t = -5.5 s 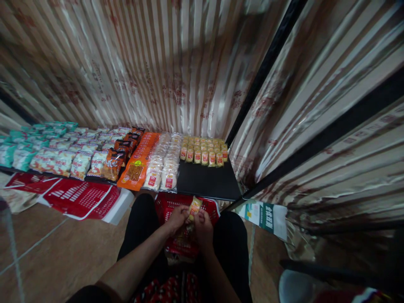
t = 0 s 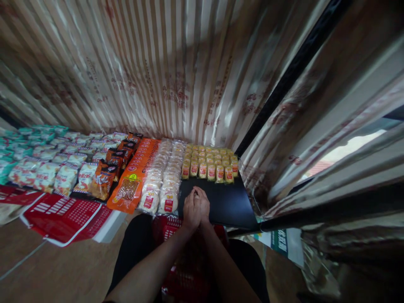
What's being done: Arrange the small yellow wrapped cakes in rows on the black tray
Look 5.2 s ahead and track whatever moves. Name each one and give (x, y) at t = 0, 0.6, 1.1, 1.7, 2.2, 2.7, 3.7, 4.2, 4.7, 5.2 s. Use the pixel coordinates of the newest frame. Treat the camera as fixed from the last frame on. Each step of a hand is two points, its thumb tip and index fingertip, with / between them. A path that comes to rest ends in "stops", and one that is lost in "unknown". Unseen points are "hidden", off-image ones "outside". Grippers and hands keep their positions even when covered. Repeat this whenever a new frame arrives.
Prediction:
left hand: (197, 198)/(198, 190) (200, 185)/(200, 174) (213, 159)/(212, 150) (212, 159)/(212, 152) (210, 160)/(208, 152) (217, 165)/(215, 155) unknown
right hand: (191, 197)/(187, 188) (210, 183)/(210, 174) (217, 155)/(220, 149) (216, 155)/(217, 150) (232, 160)/(237, 156) (234, 162)/(238, 159) (232, 161)/(237, 160) (229, 164)/(237, 161) stops

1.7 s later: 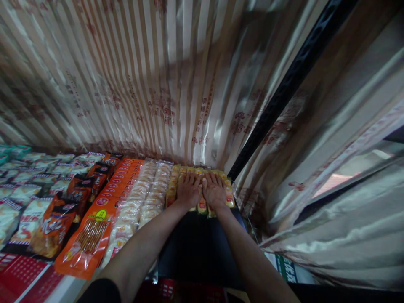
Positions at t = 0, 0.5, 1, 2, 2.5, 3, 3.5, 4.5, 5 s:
left hand: (201, 185)/(200, 176) (199, 187)/(196, 176) (207, 195)/(204, 180) unknown
right hand: (206, 180)/(207, 173) (224, 187)/(229, 180) (226, 188)/(231, 184) (225, 188)/(229, 184) (221, 192)/(230, 187) (223, 192)/(233, 187) (224, 193)/(233, 188) (215, 202)/(224, 193) (213, 205)/(222, 195)

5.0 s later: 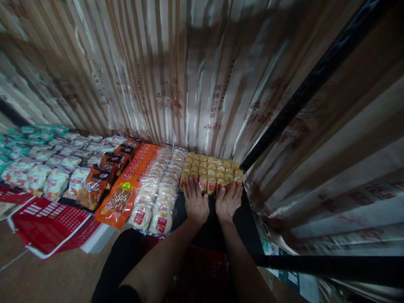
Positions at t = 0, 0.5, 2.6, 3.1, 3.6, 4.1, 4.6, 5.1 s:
small yellow wrapped cake: hidden hidden (171, 272) (170, 282) (173, 277) (179, 270) (185, 265) (188, 264)
left hand: (205, 196)/(196, 180) (205, 237)/(205, 222) unknown
right hand: (223, 189)/(233, 182) (212, 225)/(218, 212) (177, 272)/(172, 271) unknown

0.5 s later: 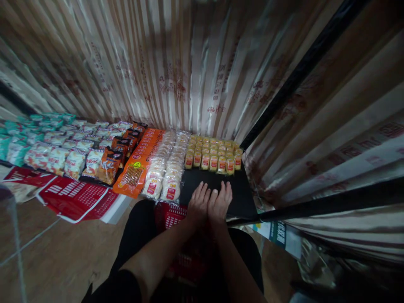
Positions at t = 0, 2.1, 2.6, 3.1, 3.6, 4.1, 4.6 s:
small yellow wrapped cake: hidden (180, 234) (180, 240) (183, 235) (188, 229) (193, 225) (196, 223)
right hand: (216, 191)/(221, 182) (185, 234)/(181, 234) unknown

